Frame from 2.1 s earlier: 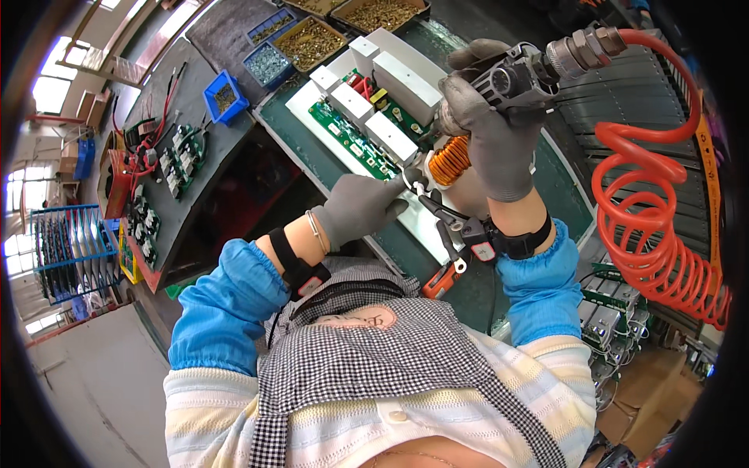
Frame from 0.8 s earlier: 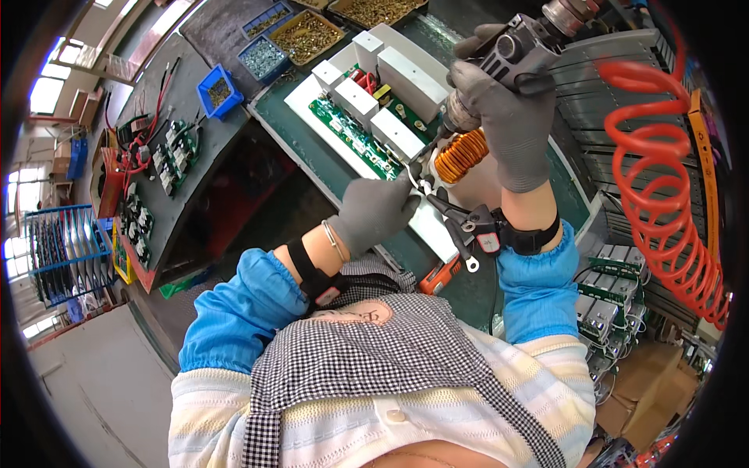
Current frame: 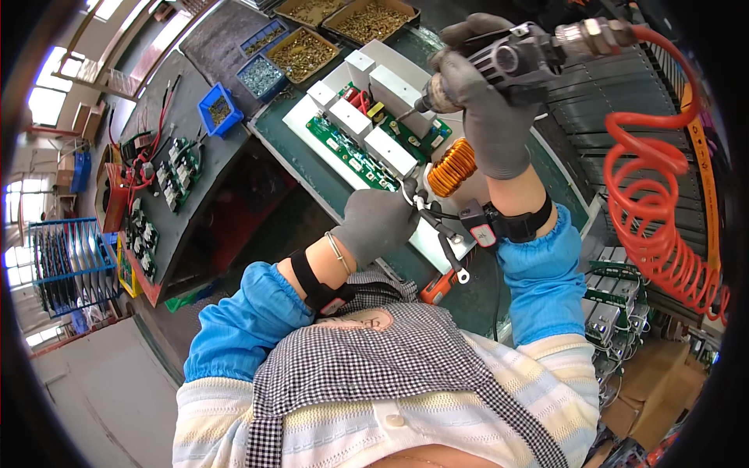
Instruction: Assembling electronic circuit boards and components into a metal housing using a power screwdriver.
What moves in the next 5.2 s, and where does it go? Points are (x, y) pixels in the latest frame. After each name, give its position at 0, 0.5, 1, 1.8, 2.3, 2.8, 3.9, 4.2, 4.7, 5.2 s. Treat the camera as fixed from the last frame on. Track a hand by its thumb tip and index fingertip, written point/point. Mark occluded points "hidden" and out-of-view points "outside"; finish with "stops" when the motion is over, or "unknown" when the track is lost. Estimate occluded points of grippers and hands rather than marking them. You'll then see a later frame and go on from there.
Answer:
pneumatic screwdriver with red coiled hose: (497, 68) (433, 35) (403, 30) (410, 17) (500, 24) (635, 316) (591, 410) (616, 344) (539, 236) (536, 248)
left hand: (405, 220)/(403, 200) (410, 217)/(395, 215) (409, 220)/(408, 191) (383, 229)/(390, 198) (404, 216)/(402, 190) (355, 190)/(378, 188) (413, 160)/(436, 169) (366, 158)/(396, 146) (365, 197)/(374, 166) (380, 216)/(385, 200)
right hand: (447, 63)/(465, 22) (382, 61)/(391, 28) (359, 62)/(366, 37) (355, 56)/(353, 25) (472, 8)/outside (672, 374)/(704, 322) outside/(624, 449) (634, 399)/(673, 353) (580, 242)/(610, 188) (580, 245)/(607, 200)

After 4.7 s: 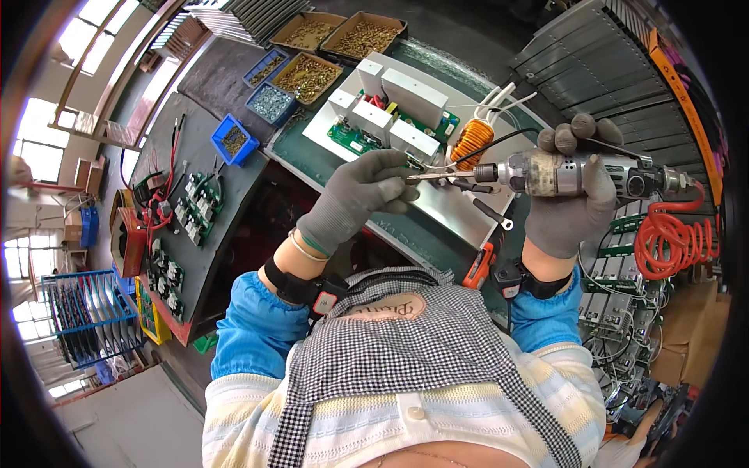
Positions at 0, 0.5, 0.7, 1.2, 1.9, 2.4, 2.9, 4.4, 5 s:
pneumatic screwdriver with red coiled hose: (562, 174) (563, 186) (568, 179) (586, 190) (639, 200) (632, 187) (568, 157) (444, 109) (493, 130)
left hand: (401, 186)/(402, 160) (417, 202)/(419, 188) (421, 195)/(421, 177) (417, 177)/(416, 131) (475, 265)/(479, 255) (392, 195)/(404, 194) (427, 181)/(431, 203) (433, 186)/(443, 203) (369, 187)/(384, 176)
right hand: (595, 166)/(604, 120) (596, 171)/(605, 131) (597, 163)/(603, 130) (627, 200)/(623, 144) (681, 223)/(680, 191) (673, 203)/(667, 171) (619, 158)/(619, 105) (403, 125)/(405, 92) (529, 96)/(514, 36)

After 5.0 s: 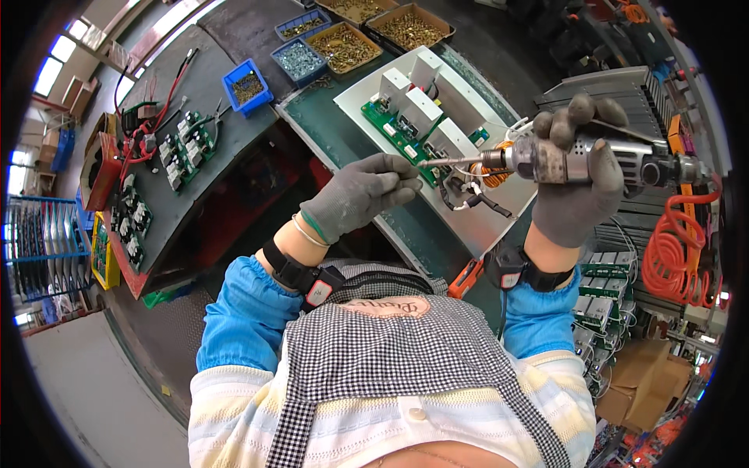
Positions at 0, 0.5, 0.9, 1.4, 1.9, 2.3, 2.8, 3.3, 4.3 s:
pneumatic screwdriver with red coiled hose: (562, 160) (557, 189) (552, 185) (620, 210) (607, 207) (607, 215) (581, 188) (545, 173) (497, 110)
left hand: (395, 172)/(408, 166) (426, 198)/(425, 185) (426, 200)/(428, 179) (482, 179)/(485, 226) (393, 212)/(395, 205) (411, 187)/(409, 186) (424, 174)/(422, 192) (429, 174)/(417, 186) (435, 180)/(420, 186)
right hand: (599, 146)/(603, 98) (580, 173)/(589, 142) (579, 165)/(580, 144) (659, 217)/(655, 197) (646, 213)/(647, 198) (643, 219)/(641, 202) (617, 183)/(617, 162) (550, 155)/(568, 129) (457, 108)/(467, 85)

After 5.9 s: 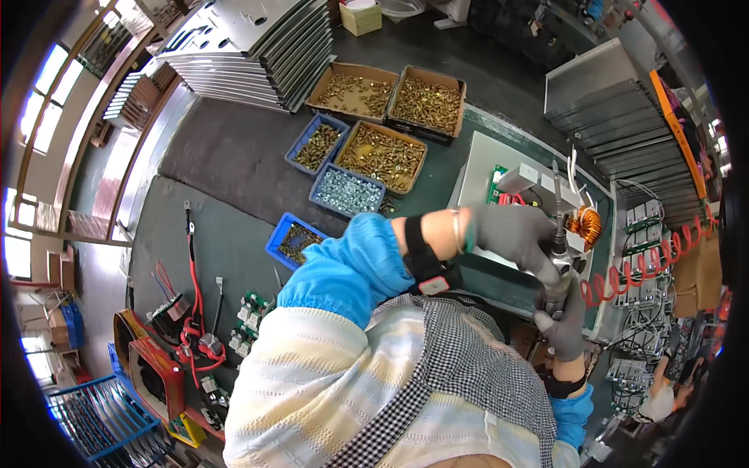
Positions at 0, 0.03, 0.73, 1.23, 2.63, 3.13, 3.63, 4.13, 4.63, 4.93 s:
pneumatic screwdriver with red coiled hose: (559, 271) (560, 272) (571, 254) (549, 274) (506, 285) (583, 294) (623, 329) (627, 333) stops
left hand: (547, 281)/(557, 257) (545, 271)/(554, 245) (316, 148)/(317, 145) (304, 131)/(301, 122) (464, 187)/(469, 190) (610, 147)/(589, 114) (686, 146)/(682, 134) (667, 87)/(661, 79) (680, 105)/(676, 97) (687, 124)/(687, 119)
right hand: (540, 315)/(559, 266) (540, 314)/(556, 271) (546, 289)/(566, 256) (528, 302)/(557, 260) (499, 321)/(514, 273) (564, 322)/(595, 284) (609, 341)/(627, 325) (616, 341)/(627, 330) stops

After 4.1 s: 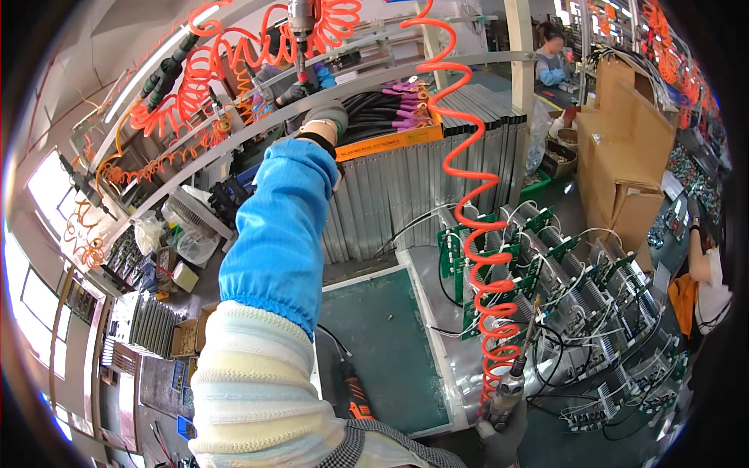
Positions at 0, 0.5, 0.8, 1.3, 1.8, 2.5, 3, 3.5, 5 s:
pneumatic screwdriver with red coiled hose: (507, 395) (485, 401) (481, 411) (486, 412) (419, 431) (229, 450) (233, 460) (250, 463) (255, 459)
black cable with pink ends: hidden hidden (333, 108) (306, 141) (250, 219) (201, 312) (242, 343) (330, 363) (346, 366)
left hand: (334, 105)/(331, 106) (323, 114)/(322, 110) (317, 129)/(319, 122) (275, 152)/(278, 146) (239, 259)/(241, 260) (186, 356)/(192, 346) (214, 391)/(216, 383) (282, 398)/(284, 390) (289, 386)/(299, 375)
right hand: (480, 422)/(505, 392) (462, 427)/(487, 389) (459, 433)/(486, 393) (460, 433)/(484, 396) (412, 449)/(434, 409) outside/(260, 445) outside/(264, 457) outside/(278, 458) outside/(283, 461)

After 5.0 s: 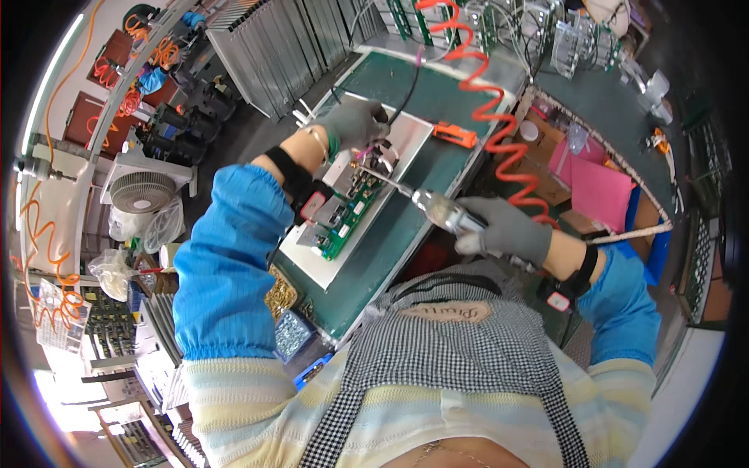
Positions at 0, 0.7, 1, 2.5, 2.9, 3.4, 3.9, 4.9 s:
pneumatic screwdriver with red coiled hose: (445, 213) (462, 82) (443, 69) stops
metal housing with circuit board and coil: (355, 190) (355, 190) (355, 190) (494, 168) (623, 205) (682, 241) (706, 251) (675, 155)
black cable with pink ends: (404, 99) (405, 138) (405, 138) (529, 267) (599, 302) (628, 298) (664, 279) (648, 214)
copper toroidal coil with white leads: (659, 140) (659, 140) (659, 140) (659, 140) (659, 140) (659, 140) (659, 140) (608, 106)
left hand: (384, 132)/(379, 125) (260, 258)/(255, 251) (328, 315)/(322, 314) (463, 229)/(463, 211) (586, 209)/(588, 206) (671, 242)/(670, 245) (642, 156)/(637, 140) (609, 151)/(599, 148)
right hand: (462, 250)/(454, 223) (469, 97)/(466, 81) (393, 72)/(386, 70) (577, 137)/(575, 131) (668, 231)/(661, 225) (694, 302)/(690, 296) (701, 291)/(701, 287) (677, 161)/(676, 160)

